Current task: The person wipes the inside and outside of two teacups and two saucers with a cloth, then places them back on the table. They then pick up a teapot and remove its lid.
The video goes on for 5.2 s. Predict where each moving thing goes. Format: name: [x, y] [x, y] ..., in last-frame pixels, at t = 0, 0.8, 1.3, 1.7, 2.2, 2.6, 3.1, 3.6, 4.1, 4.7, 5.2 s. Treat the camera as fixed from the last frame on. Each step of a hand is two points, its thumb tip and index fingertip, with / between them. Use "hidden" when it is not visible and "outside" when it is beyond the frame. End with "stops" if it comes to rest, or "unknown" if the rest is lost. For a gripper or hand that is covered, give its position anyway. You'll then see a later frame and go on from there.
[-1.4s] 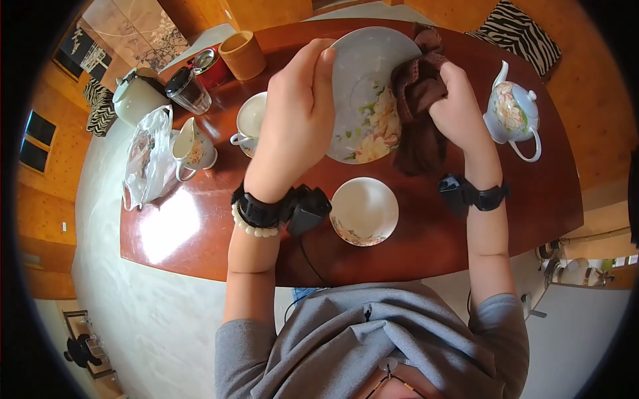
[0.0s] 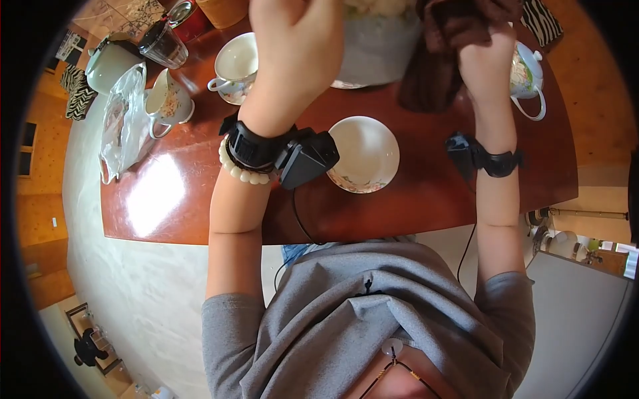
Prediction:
blue floral saucer: [377, 35] [377, 49] [371, 32] [386, 17] [369, 27] [401, 42] [437, 49] [440, 61] [440, 63] [436, 88] [438, 77]
brown cloth: [439, 50] [445, 61] [428, 68] [385, 88] [507, 137] [506, 156] [487, 132] stops
floral teacup: [361, 154] [361, 154] [361, 154] [361, 154] [361, 154] [361, 154] [361, 154] [361, 154] [362, 155] [455, 61] [450, 59]
left hand: outside outside outside outside outside outside [408, 18]/[421, 20] [310, 146]/[316, 129] [317, 150]/[315, 152] [415, 58]/[413, 73] [420, 46]/[423, 58]
right hand: [452, 22]/outside [454, 21]/outside [443, 28]/[431, 13] [406, 46]/[394, 31] [515, 135]/[508, 121] [515, 135]/[521, 120] [480, 63]/[476, 52] [471, 72]/[472, 68] [468, 75]/[470, 70] [465, 72]/[469, 75] [472, 72]/[469, 78]

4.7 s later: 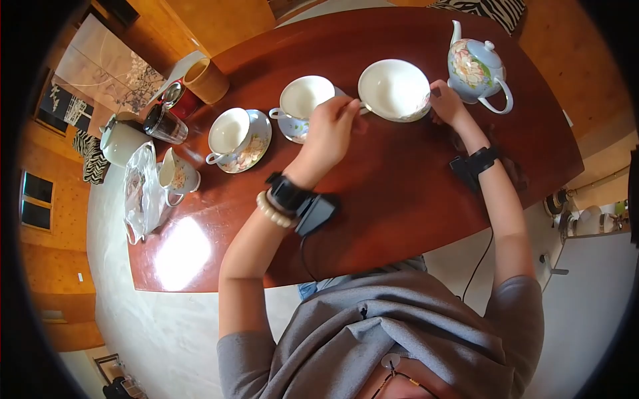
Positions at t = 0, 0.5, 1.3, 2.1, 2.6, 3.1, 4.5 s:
blue floral saucer: [401, 117] [400, 106] [396, 100] stops
blue floral teapot: [475, 70] [475, 70] [475, 70] [475, 70] [504, 55] [366, 83] [162, 249]
left hand: [357, 102]/[361, 115] [372, 84]/[379, 94] [372, 82]/[359, 82] [364, 177]/[372, 180] [304, 166]/[317, 169] [178, 247]/[172, 181] [127, 276]/[138, 245]
right hand: [425, 92]/[431, 93] [430, 90]/[432, 95] [462, 81]/[463, 93] [504, 77]/[497, 87] [545, 79]/[539, 88] [466, 53]/[453, 67] [154, 250]/[171, 258]

